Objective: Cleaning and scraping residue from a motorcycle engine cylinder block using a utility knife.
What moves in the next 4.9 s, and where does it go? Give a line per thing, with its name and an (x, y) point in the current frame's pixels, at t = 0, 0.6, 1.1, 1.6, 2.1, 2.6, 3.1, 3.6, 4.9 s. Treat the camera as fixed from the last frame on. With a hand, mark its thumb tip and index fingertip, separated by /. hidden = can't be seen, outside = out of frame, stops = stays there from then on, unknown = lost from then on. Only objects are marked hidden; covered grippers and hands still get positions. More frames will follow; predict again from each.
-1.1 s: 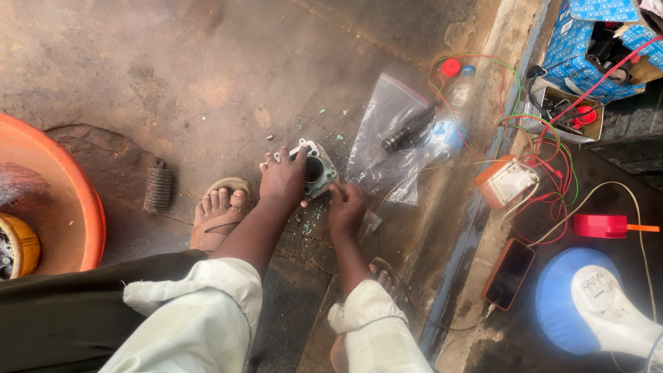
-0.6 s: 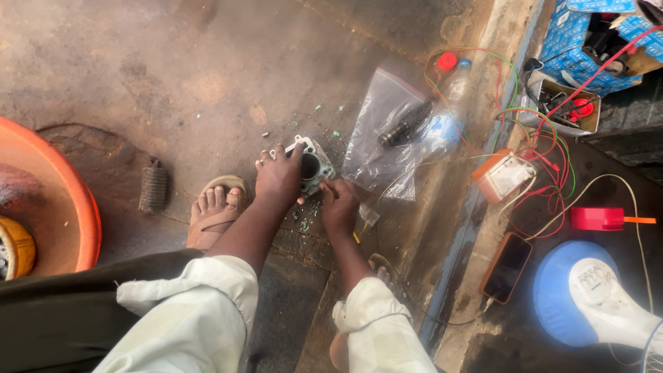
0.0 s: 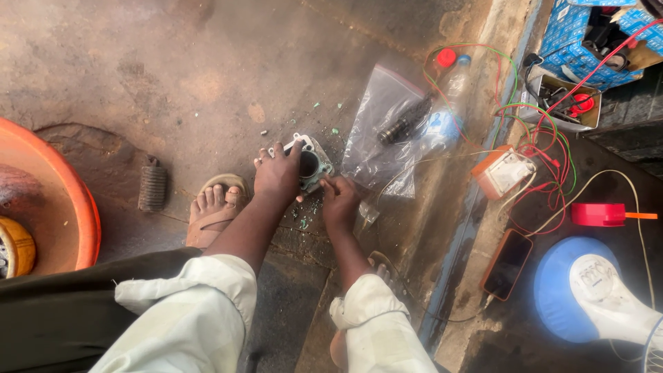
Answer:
yellow utility knife: (354, 232) (356, 233) (365, 223) (370, 216) (375, 208) (370, 215) (364, 216) (363, 219) (365, 213)
left hand: (298, 199)/(298, 140) (297, 198)/(298, 140) (296, 198)/(299, 140) (291, 178)/(322, 148) (311, 201)/(293, 135) stops
right hand: (323, 182)/(325, 181) (324, 184)/(326, 181) (325, 178)/(326, 175) (345, 176)/(346, 169) (331, 168)/(332, 160) (328, 169)/(330, 164) (328, 168)/(329, 163) (331, 169)/(334, 167) (331, 165)/(332, 157)

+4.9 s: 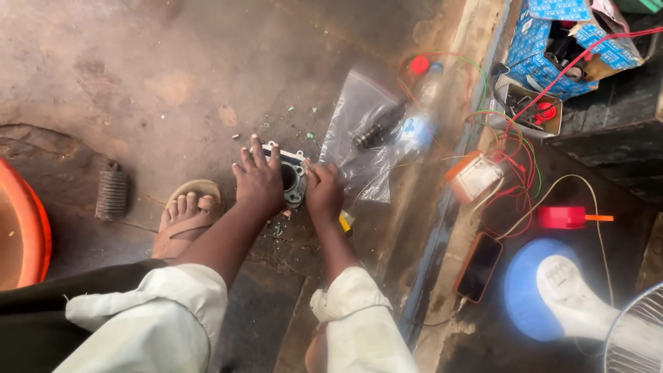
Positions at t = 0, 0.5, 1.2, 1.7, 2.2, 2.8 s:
metal engine cylinder block: (288, 176) (289, 176) (288, 176) (286, 174) (279, 170) (270, 157)
yellow utility knife: (344, 220) (346, 218) (348, 217) (337, 201) (397, 177) (385, 176)
left hand: (289, 212)/(271, 143) (289, 213)/(271, 142) (290, 211)/(272, 141) (287, 212)/(271, 141) (250, 180)/(255, 138) (252, 177)/(237, 167)
right hand: (309, 171)/(310, 163) (311, 168)/(311, 163) (306, 172)/(308, 167) (352, 162)/(357, 147) (387, 151)/(375, 127) (346, 181)/(344, 180)

